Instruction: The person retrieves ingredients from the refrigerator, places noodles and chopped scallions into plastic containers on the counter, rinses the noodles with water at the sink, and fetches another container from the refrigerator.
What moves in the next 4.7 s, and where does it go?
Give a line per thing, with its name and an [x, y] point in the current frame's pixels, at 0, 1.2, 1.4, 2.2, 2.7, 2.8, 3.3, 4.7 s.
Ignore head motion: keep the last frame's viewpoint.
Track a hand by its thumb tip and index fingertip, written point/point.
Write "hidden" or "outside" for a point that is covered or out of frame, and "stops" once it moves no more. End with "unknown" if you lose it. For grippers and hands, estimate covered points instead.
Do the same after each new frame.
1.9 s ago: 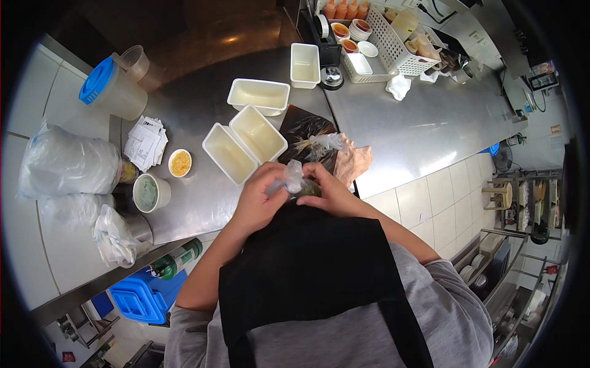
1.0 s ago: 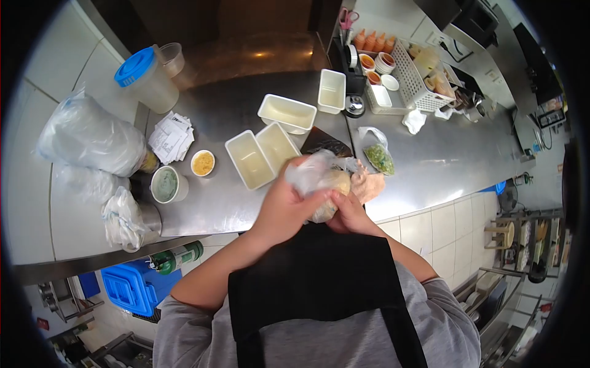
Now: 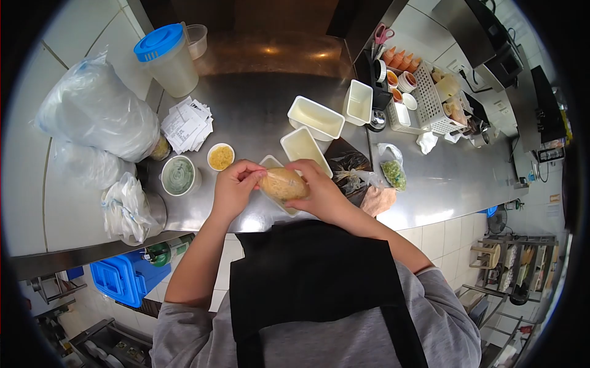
clear plastic noodle bag: [282, 183] [274, 176] [272, 180] [265, 176] [263, 184] [262, 186] [277, 187] [297, 167]
bundle of yellow noodles: [282, 183] [276, 179] [275, 184] [268, 182] [266, 189] [266, 190] [265, 197] [281, 172]
left hand: [262, 171]/[263, 169] [260, 154]/[256, 152] [259, 156]/[257, 153] [266, 180]/[262, 147] [271, 190]/[275, 168] [270, 189]/[276, 171] [269, 182]/[273, 172] [263, 185]/[258, 169]
right hand: [289, 199]/[289, 167] [302, 187]/[301, 180] [302, 189]/[302, 183] [283, 181]/[277, 168] [281, 178]/[269, 170] [281, 177]/[268, 168] [284, 175]/[280, 172] [305, 163]/[300, 158]

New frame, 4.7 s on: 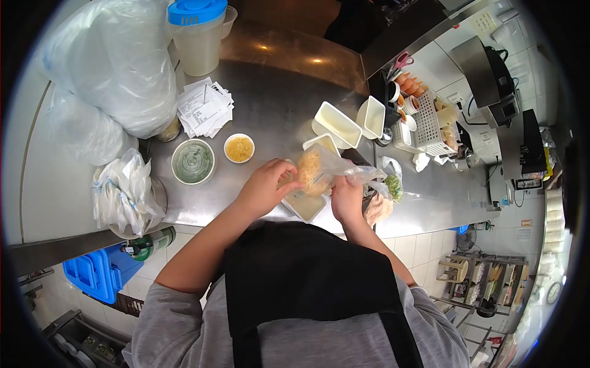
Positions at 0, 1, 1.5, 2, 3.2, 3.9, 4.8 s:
white rectangular plastic container: [303, 200] [303, 200] [303, 200] [316, 194] [300, 191] stops
clear plastic noodle bag: [330, 170] [315, 188] [335, 157] [282, 179] hidden hidden hidden
clear plastic scallion bag: [392, 181] [392, 181] [392, 181] [392, 181] [345, 173] [329, 188] [352, 189]
bundle of yellow noodles: [312, 173] [307, 186] [305, 194] [325, 192] hidden hidden [296, 191]
chopped green scallions: [393, 187] [393, 187] [393, 187] [393, 187] [352, 177] [341, 190] [363, 195]
left hand: [295, 184]/[293, 167] [299, 176]/[311, 160] [310, 169]/[308, 156] [274, 153]/[281, 141] [373, 173]/[370, 167] [360, 159]/[362, 155] [320, 132]/[321, 128]
right hand: [335, 167]/[331, 162] [321, 181]/[322, 172] [348, 154]/[347, 143] [334, 209]/[335, 191] [369, 196]/[413, 169] [375, 175]/[375, 163] [385, 196]/[392, 175]

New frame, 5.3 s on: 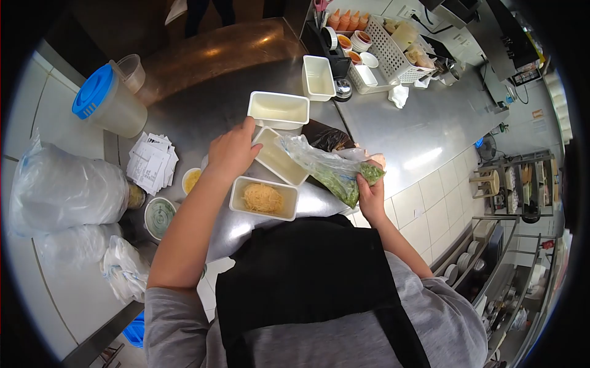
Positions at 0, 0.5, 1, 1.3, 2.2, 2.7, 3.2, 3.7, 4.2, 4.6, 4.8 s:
clear plastic scallion bag: [332, 170] [331, 167] [327, 170] [325, 169] [322, 171] [331, 177] [333, 184] [314, 161] [285, 143] [284, 140] [285, 145]
chopped green scallions: [343, 182] [343, 180] [341, 182] [341, 182] [341, 184] [346, 189] [350, 194] [322, 155] [283, 136] [271, 146] [270, 149]
left hand: [254, 144]/[250, 130] [257, 159]/[275, 150] [257, 152]/[266, 151] [248, 153]/[253, 140] [239, 138]/[235, 134] [237, 135]/[241, 129] [256, 145]/[245, 154] [251, 145]/[240, 152] [272, 148]/[270, 128] [239, 118]/[239, 117] [240, 117]/[237, 117]
right hand: [357, 173]/[363, 161] [362, 171]/[368, 160] [360, 173]/[366, 164] [359, 173]/[365, 164] [359, 177]/[365, 166] [363, 182]/[370, 172] [367, 189]/[372, 176] [330, 158]/[319, 132] [297, 138]/[297, 107] [310, 138]/[311, 126] [320, 133]/[321, 130]

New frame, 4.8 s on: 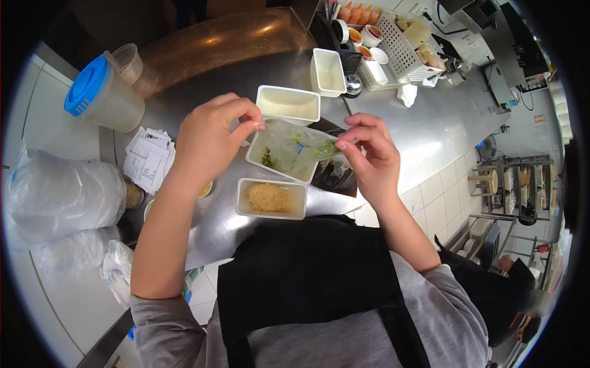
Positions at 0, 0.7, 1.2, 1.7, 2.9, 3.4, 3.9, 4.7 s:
white rectangular plastic container: [271, 199] [271, 199] [271, 199] [271, 199] [271, 199] [271, 199] [276, 203] [410, 140]
white rectangular plastic container: [281, 156] [281, 156] [281, 156] [281, 156] [275, 163] [276, 162] [285, 166] [427, 132]
clear plastic scallion bag: [295, 145] [290, 135] [293, 121] [304, 80] [231, 251] [241, 242] [238, 248] [276, 227]
bundle of yellow noodles: [269, 197] [269, 197] [269, 197] [269, 197] [269, 197] [269, 197] [275, 201] [409, 140]
chopped green scallions: [285, 155] [280, 162] [289, 162] [289, 162] [278, 163] [280, 167] [285, 171] [424, 134]
left hand: [251, 118]/[248, 117] [245, 111]/[245, 105] [270, 133]/[261, 94] [283, 145]/[272, 117] [239, 213]/[226, 223] [241, 202]/[233, 218] [237, 205]/[233, 221] [271, 180]/[271, 204]
right hand: [339, 139]/[341, 136] [312, 134]/[319, 111] [306, 125]/[305, 124] [317, 81]/[306, 85] [299, 152]/[298, 147] [294, 159]/[294, 144] [298, 192]/[299, 188] [429, 147]/[435, 139]

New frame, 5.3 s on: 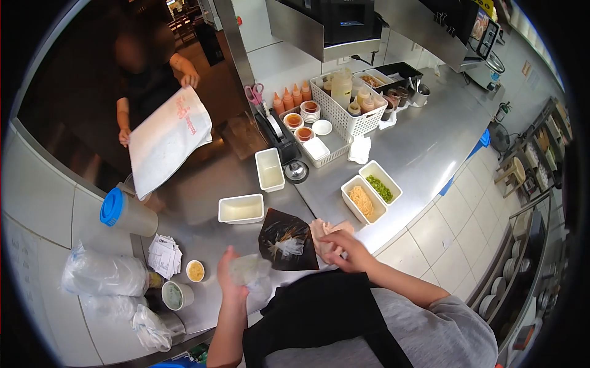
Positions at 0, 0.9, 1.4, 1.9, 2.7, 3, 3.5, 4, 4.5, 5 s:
white rectangular plastic container: [380, 183] [380, 183] [380, 183] [380, 183] [380, 183] [380, 183] [386, 176] [385, 182] [418, 112] [366, 76]
clear plastic scallion bag: [252, 274] [309, 253] [262, 254] [279, 279] [297, 254] [312, 277] [318, 288] [298, 284] hidden hidden
chopped green scallions: [379, 188] [379, 188] [379, 188] [379, 188] [379, 188] [379, 188] [384, 179] [385, 186] [420, 116] [391, 93]
left hand: [225, 245]/[230, 260] [320, 267]/[308, 247] [268, 244]/[261, 251] [287, 272]/[293, 266] [303, 253]/[302, 245] [315, 256]/[319, 257] [329, 279]/[332, 268] [312, 279]/[311, 272] [347, 231]/[346, 225] [343, 236]/[339, 234]
right hand: [325, 256]/[323, 238] [302, 257]/[296, 254] [311, 252]/[296, 249] [368, 231]/[367, 217] [375, 238]/[378, 221] [404, 197]/[410, 185] [398, 182]/[394, 179] [405, 184]/[410, 174] [434, 116]/[429, 119] [375, 72]/[376, 77]

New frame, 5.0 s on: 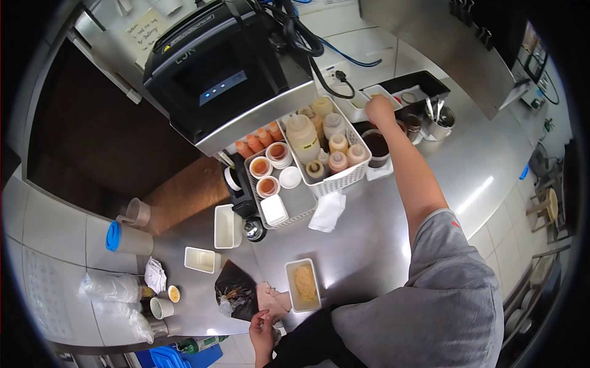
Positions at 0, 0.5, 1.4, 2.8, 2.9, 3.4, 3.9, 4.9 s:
white rectangular plastic container: [303, 285] [303, 285] [303, 285] outside outside outside outside outside
white rectangular plastic container: [355, 104] [356, 102] [338, 130] hidden hidden hidden hidden hidden
bundle of yellow noodles: [304, 282] [304, 282] [304, 282] outside outside outside outside outside
chopped green scallions: [380, 139] [357, 105] [341, 132] hidden hidden hidden hidden hidden
left hand: [270, 314]/[269, 310] [275, 312]/[272, 307] [285, 311]/[282, 305] outside outside outside outside outside
right hand: [369, 98]/[372, 104] [373, 103]/[375, 101] [344, 215]/[333, 214] outside outside [167, 338]/[147, 327] [165, 302]/[150, 287] outside

